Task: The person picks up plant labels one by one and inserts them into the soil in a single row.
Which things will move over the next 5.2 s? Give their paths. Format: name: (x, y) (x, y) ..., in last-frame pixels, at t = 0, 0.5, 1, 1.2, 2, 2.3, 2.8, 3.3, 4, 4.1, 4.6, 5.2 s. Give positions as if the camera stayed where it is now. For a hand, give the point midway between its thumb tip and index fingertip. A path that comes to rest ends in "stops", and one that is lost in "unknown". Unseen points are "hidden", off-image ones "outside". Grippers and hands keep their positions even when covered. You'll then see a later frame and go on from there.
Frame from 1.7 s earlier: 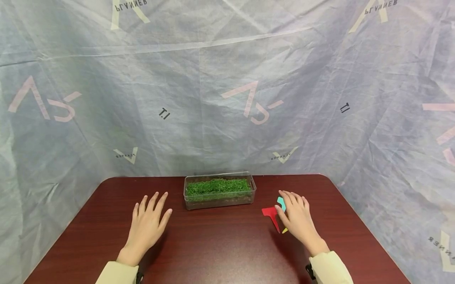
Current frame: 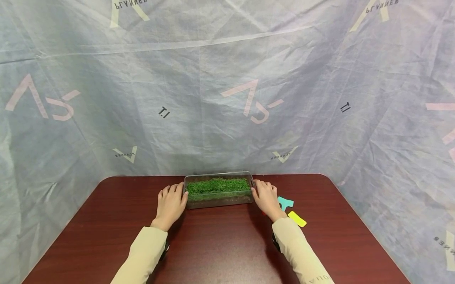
clear plastic planter tray with grass: (219, 190) (219, 190) (219, 190) (219, 190) (217, 196) (217, 199) (218, 204) (218, 209) (219, 215) (219, 216) (219, 219) (219, 223)
left hand: (185, 188) (185, 189) (185, 189) (185, 189) (182, 194) (182, 197) (181, 202) (181, 206) (182, 210) (181, 211) unknown
right hand: (253, 185) (252, 185) (253, 186) (253, 186) (253, 194) (253, 195) (256, 202) (257, 203) (259, 209) (259, 209) (259, 213) (260, 218)

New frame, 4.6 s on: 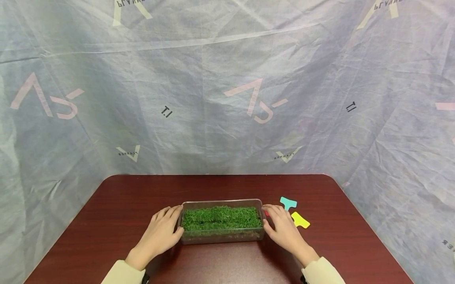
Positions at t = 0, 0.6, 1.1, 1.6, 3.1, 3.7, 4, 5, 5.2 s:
right hand: (263, 215) (264, 220) (269, 213) (273, 210) stops

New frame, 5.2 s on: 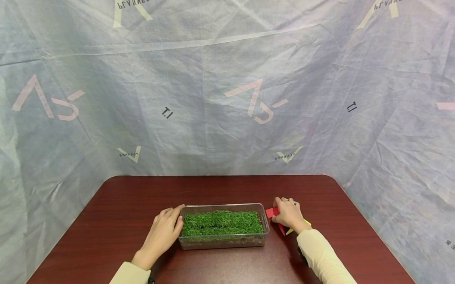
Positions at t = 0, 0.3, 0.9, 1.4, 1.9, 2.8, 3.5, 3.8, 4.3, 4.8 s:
red T-shaped plant label: (273, 214) (274, 213) (274, 212) (275, 209) (275, 204) (263, 192) (245, 192) (235, 196) (220, 204) (210, 210)
right hand: (274, 214) (273, 212) (273, 208) (275, 206) (276, 202) (265, 190) (246, 191) (236, 195) (220, 203) (211, 208)

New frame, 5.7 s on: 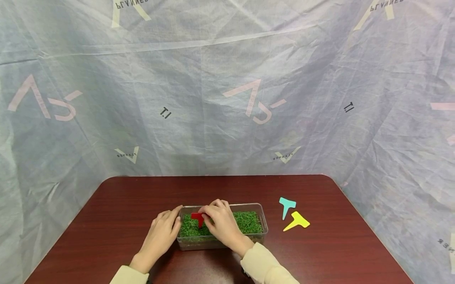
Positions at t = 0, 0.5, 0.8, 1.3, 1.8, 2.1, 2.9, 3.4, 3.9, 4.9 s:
right hand: (200, 215) (198, 216) (198, 216) (197, 216) (196, 215) (197, 215) (198, 215) (207, 211) (228, 204) (280, 202)

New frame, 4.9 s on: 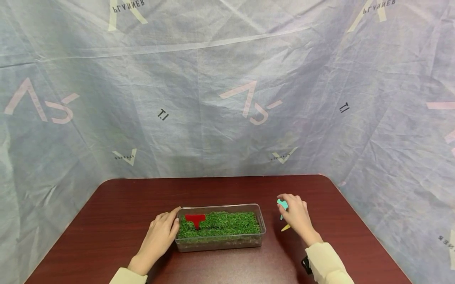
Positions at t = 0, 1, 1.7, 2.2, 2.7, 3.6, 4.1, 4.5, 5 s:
yellow T-shaped plant label: (287, 226) (287, 226) (296, 219) (296, 219) (296, 219) (294, 214) (291, 208) (289, 205) (283, 198)
right hand: (278, 202) (297, 215) (298, 222) (297, 223) (297, 224) (296, 217) (293, 207) (291, 203) (286, 198)

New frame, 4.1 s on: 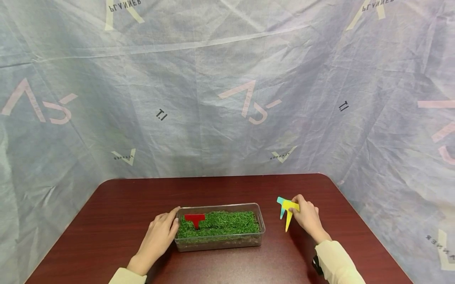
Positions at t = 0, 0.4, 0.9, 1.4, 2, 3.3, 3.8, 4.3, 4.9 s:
yellow T-shaped plant label: (290, 207) (288, 204) (282, 198) (272, 195) (254, 193) (223, 212) (219, 216) stops
right hand: (293, 206) (291, 202) (285, 197) (275, 193) (256, 191) (223, 210) (219, 213) stops

